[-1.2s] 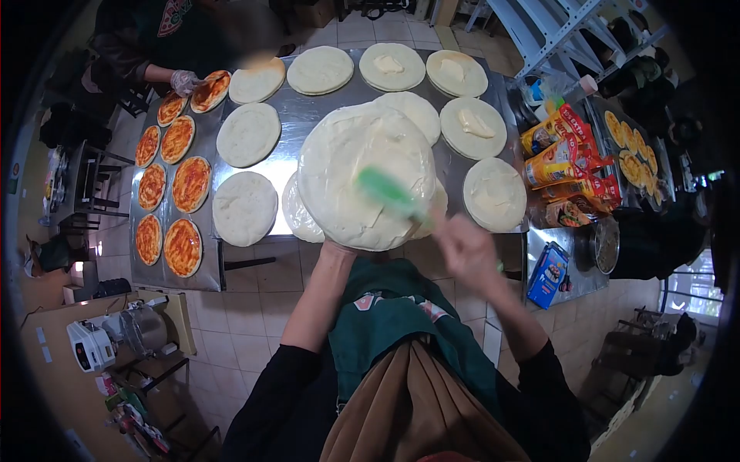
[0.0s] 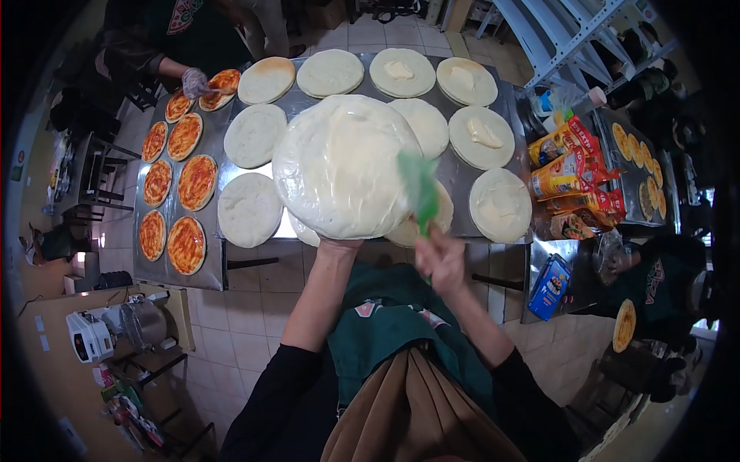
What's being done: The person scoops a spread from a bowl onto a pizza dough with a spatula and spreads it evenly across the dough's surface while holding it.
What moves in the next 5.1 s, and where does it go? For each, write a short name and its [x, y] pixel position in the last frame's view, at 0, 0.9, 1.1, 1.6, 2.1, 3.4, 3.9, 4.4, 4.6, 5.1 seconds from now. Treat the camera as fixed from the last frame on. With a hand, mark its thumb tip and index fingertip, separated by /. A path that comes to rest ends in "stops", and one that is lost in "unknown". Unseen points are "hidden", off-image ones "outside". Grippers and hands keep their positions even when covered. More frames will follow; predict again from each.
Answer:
round pizza dough with white spread: [347, 166] [366, 164] [364, 162] hidden hidden [352, 181] [354, 181] hidden hidden hidden
green spatula: [422, 202] [449, 170] [431, 194] [381, 255] [420, 216] [360, 270] [412, 210] [383, 256] [429, 175] [385, 260]
right hand: [416, 246]/[413, 228] [451, 218]/[447, 198] [459, 227]/[459, 207] [426, 271]/[420, 247] [430, 253]/[429, 233] [414, 278]/[401, 252] [432, 254]/[428, 231] [399, 273]/[395, 255] [432, 228]/[430, 204] [412, 272]/[410, 251]

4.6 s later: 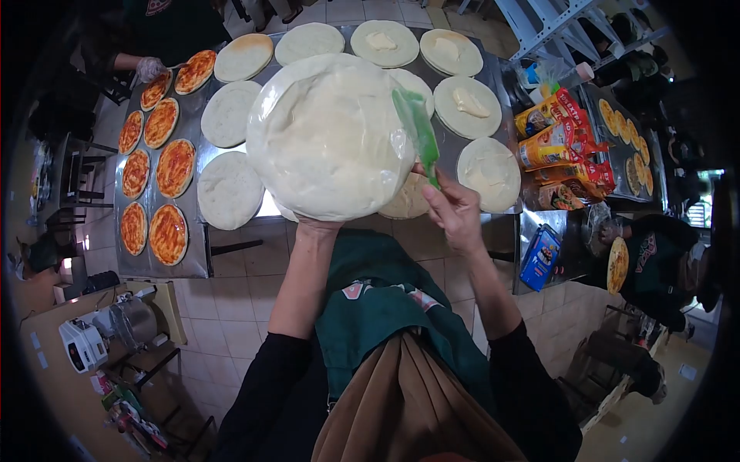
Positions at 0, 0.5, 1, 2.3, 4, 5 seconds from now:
green spatula: [421, 139] [377, 230] [361, 226] [386, 216] [366, 223] [333, 214]
right hand: [426, 193]/[423, 169] [406, 242]/[403, 219] [414, 241]/[403, 215] [403, 231]/[399, 212] [395, 243]/[391, 222] [367, 240]/[362, 214]

